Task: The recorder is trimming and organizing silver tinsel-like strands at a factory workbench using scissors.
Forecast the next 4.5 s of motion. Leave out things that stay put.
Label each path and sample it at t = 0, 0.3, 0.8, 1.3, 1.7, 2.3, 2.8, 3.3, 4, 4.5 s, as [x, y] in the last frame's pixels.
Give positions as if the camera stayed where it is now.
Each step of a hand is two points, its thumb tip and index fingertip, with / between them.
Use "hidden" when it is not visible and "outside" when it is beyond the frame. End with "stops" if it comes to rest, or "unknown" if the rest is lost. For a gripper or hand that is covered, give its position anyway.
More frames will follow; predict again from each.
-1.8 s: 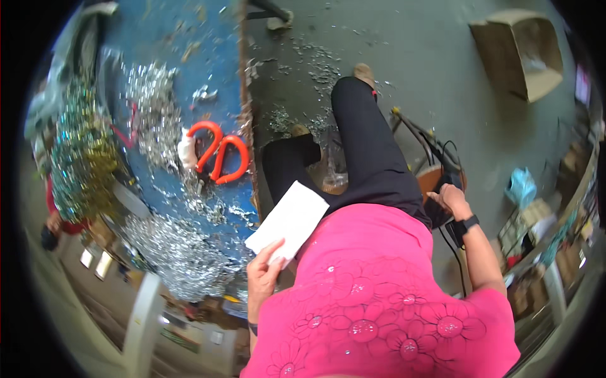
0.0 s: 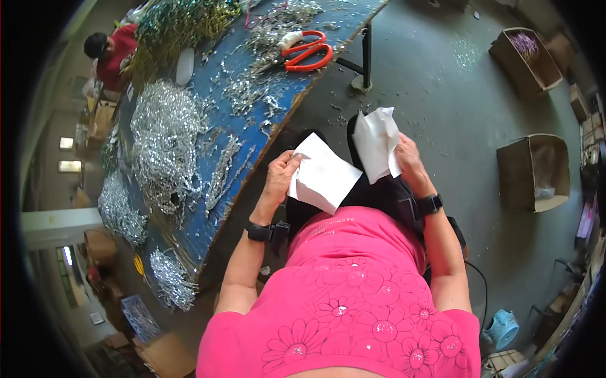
white paper tissue: [323, 174] [313, 168] [327, 172] [259, 231] [290, 219] hidden hidden hidden hidden hidden
white paper tissue: [377, 144] [383, 145] [366, 147] [335, 187] [334, 189] [334, 190] [333, 192] [283, 189] [336, 162] hidden
left hand: [301, 157]/[306, 155] [307, 152]/[313, 150] [321, 157]/[326, 151] [249, 238]/[252, 234] [296, 229]/[299, 232] [305, 206]/[310, 201] [311, 228]/[309, 227] [249, 169]/[274, 154] [230, 133]/[251, 131] [209, 117]/[229, 96]
right hand: [384, 140]/[377, 138] [391, 137]/[380, 137] [378, 134]/[370, 133] [329, 179]/[322, 173] [306, 226]/[312, 213] [275, 217]/[281, 209] [307, 194]/[302, 196] [251, 164]/[240, 153] [343, 136]/[334, 76] [400, 92]/[370, 35]

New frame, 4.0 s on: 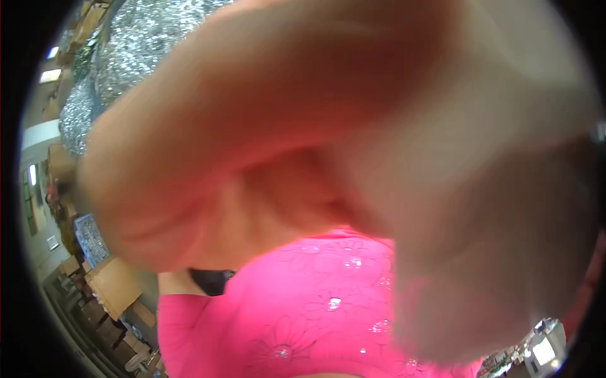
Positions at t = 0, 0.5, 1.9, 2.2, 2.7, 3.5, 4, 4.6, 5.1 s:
white paper tissue: [473, 189] hidden [363, 60] [386, 86] [382, 111] [281, 96] [301, 161] [362, 67] [362, 103]
left hand: [330, 52]/[366, 68] outside [328, 97]/[348, 68] [373, 120]/[392, 100] [375, 121]/[375, 107] [277, 7]/[329, 7] [266, 3]/outside [302, 30]/[373, 35] [362, 100]/[367, 68]
right hand: [458, 137]/[467, 55] [542, 143]/[523, 49] outside outside outside [304, 115]/[285, 91] [312, 169]/[295, 153] [370, 83]/[362, 64] [380, 84]/[357, 87]

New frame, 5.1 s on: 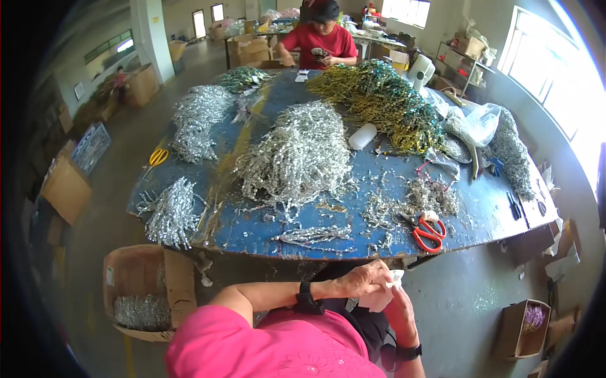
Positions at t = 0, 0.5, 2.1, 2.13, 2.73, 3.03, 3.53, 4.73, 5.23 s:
white paper tissue: [382, 291] [386, 304] hidden hidden hidden hidden hidden hidden hidden
left hand: [381, 290]/[396, 274] [374, 305]/[379, 302] [364, 360]/[368, 359] [364, 363]/[367, 362] [365, 354]/[372, 351] [365, 358]/[371, 355] [379, 261]/[390, 262] [331, 247]/[340, 249] [314, 249]/[325, 248]
right hand: [398, 286]/[385, 281] [398, 303]/[393, 286] [373, 374]/[371, 368] outside [352, 331]/[349, 323] [353, 327]/[350, 319] [450, 357]/[442, 350] [474, 206]/[476, 201] [451, 196]/[450, 197]

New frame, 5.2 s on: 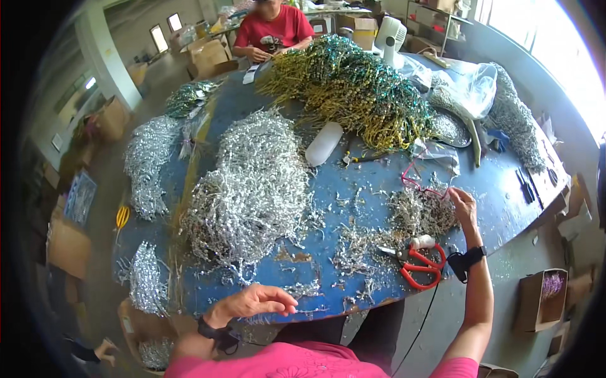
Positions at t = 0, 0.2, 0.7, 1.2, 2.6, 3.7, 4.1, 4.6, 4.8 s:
red-framed eyeglasses: [424, 183] [427, 185] [446, 227] [368, 364] outside hidden hidden hidden hidden
small bundle of silver tinsel strands: [301, 290] [301, 290] [301, 290] [301, 290] [301, 290] [286, 286] [284, 289] [223, 331] [148, 308]
left hand: [281, 308]/[294, 302] [284, 306]/[297, 301] [286, 305]/[296, 298] [339, 358]/[353, 344] outside [244, 299]/[239, 288] [242, 301]/[238, 297] [174, 311]/[187, 303] [133, 286]/[131, 280]
right hand: [451, 191]/[450, 189] [448, 192]/[450, 187] [474, 226]/[475, 215] [418, 307]/[419, 302] unknown

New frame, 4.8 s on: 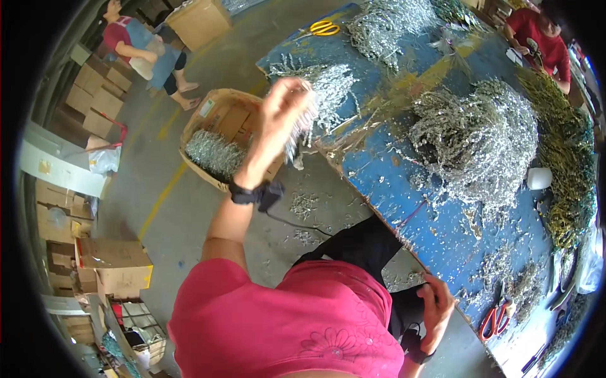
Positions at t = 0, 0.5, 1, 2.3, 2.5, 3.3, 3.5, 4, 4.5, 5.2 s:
red-handled scissors: [495, 317] [495, 317] [496, 303] [494, 333] [486, 337] [492, 310] stops
long bundle of silver tinsel strands: hidden hidden hidden [445, 100] [401, 74] [438, 259] [426, 292] [450, 239] [426, 255] [428, 240]
left hand: [309, 95]/[309, 87] [400, 141]/[397, 124] [406, 154]/[410, 143] [378, 63]/[385, 52] [299, 41]/[298, 18] [406, 304]/[425, 296] [382, 316]/[400, 307] [422, 241]/[431, 235] [402, 226]/[409, 223] [395, 210]/[401, 207]
right hand: [428, 287]/[428, 278] [492, 307]/[497, 299] [500, 310]/[507, 305] [495, 351]/[496, 320] [490, 361]/[487, 323] [422, 285]/[444, 257] [429, 269]/[431, 259] [429, 268]/[470, 243] [435, 281]/[445, 264] [445, 271]/[459, 258]

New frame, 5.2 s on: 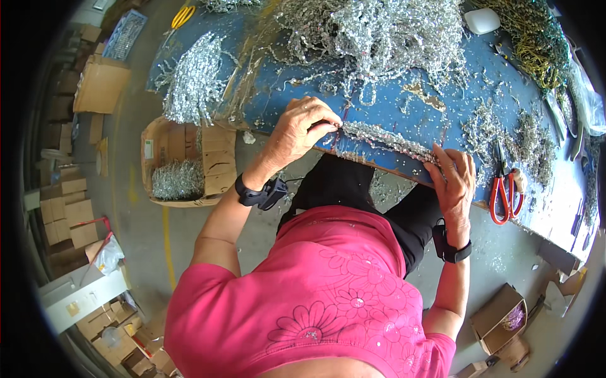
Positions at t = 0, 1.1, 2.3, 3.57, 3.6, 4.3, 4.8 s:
red-handled scissors: [505, 191] [504, 190] [434, 236] [430, 236] [429, 236] [432, 234] [423, 232]
long bundle of silver tinsel strands: [388, 141] [389, 142] [433, 174] [441, 183] [441, 183] [438, 182] [427, 167]
left hand: [332, 127]/[336, 121] [424, 166]/[434, 146] [447, 183]/[430, 188] [438, 188]/[433, 184] [438, 189]/[433, 185] [429, 188]/[424, 183] [432, 180]/[428, 165]
right hand: [431, 166]/[437, 145] [499, 196]/[512, 187] [401, 249]/[433, 215] [409, 232]/[422, 222] [409, 231]/[421, 223] [409, 238]/[427, 219] [403, 240]/[419, 222]

